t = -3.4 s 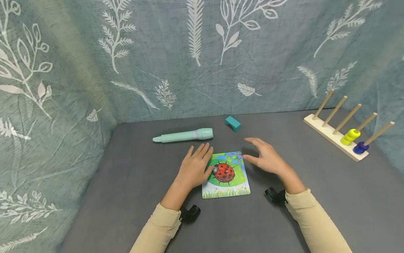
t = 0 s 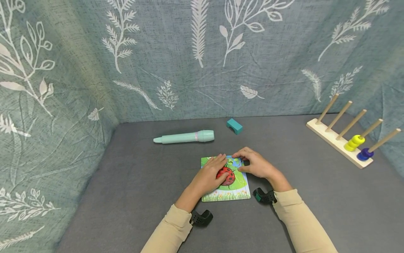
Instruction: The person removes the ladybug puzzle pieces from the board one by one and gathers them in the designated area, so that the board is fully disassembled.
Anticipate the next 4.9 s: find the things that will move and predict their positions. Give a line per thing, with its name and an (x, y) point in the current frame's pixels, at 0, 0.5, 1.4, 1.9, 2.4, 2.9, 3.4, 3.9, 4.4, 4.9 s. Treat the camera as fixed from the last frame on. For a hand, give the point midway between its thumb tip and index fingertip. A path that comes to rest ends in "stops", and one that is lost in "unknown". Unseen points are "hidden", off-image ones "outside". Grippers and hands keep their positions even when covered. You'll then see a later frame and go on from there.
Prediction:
blue and green corner puzzle piece: (236, 162) (237, 161) (259, 157) (291, 156) (312, 157) stops
right hand: (225, 162) (226, 160) (249, 155) (280, 154) (300, 155) (303, 154) (305, 152) (302, 149) (277, 151) (249, 155)

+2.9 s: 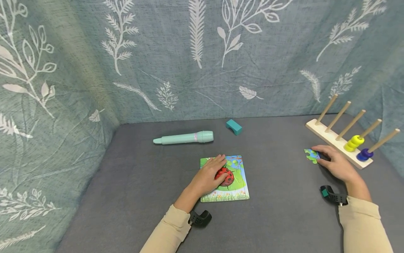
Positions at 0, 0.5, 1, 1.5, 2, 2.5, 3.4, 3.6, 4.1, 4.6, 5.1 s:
right hand: (302, 152) (303, 150) (301, 147) (276, 149) (248, 154) (222, 158) (216, 161) (214, 163) (214, 164) (214, 163) (215, 161)

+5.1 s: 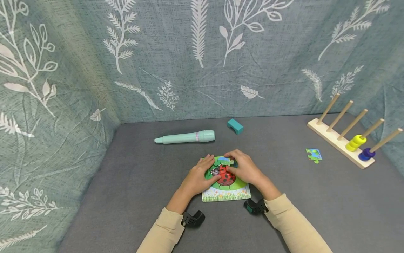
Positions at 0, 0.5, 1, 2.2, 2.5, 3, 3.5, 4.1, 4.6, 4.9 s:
blue, green and red edge puzzle piece: (223, 162) (229, 159) (243, 154) (291, 152) stops
right hand: (216, 160) (221, 158) (235, 154) (281, 151) (283, 152) (283, 153) (283, 151) (269, 151) (252, 155) (238, 158)

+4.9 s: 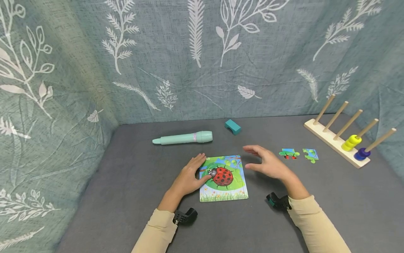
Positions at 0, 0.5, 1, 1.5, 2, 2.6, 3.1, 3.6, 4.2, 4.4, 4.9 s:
green corner puzzle piece with ladybug eye: (208, 163) (208, 163) (208, 163) (208, 163) (206, 162) (207, 163) (207, 163) (212, 162) (240, 154) (250, 153) (263, 153)
right hand: (235, 156) (210, 160) (201, 168) (202, 167) (202, 164) (201, 164) (203, 163) (207, 160) (233, 154) (243, 152) (255, 151)

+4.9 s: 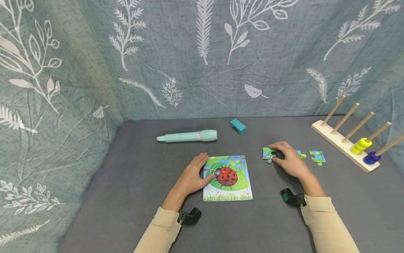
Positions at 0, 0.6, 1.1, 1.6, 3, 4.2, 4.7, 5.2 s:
red and light green puzzle piece: (239, 178) (239, 178) (239, 178) (239, 178) (239, 178) (238, 175) (239, 173) (255, 167)
right hand: (261, 151) (265, 152) (264, 151) (253, 157) (233, 175) (233, 172) (235, 170) (250, 165)

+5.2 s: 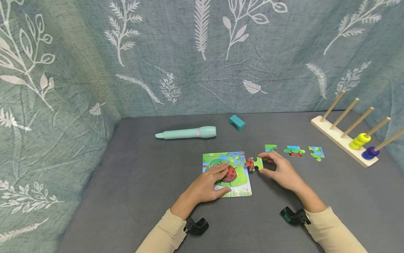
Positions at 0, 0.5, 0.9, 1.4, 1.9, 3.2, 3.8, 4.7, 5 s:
red and light green puzzle piece: (254, 164) (292, 165) (315, 166) (320, 168) stops
left hand: (221, 177) (221, 177) (222, 176) (222, 176) (222, 175) (220, 174) (211, 172) (211, 171) unknown
right hand: (249, 162) (285, 162) (309, 164) (313, 166) (313, 165) (297, 160) (249, 167) (219, 170) (219, 171)

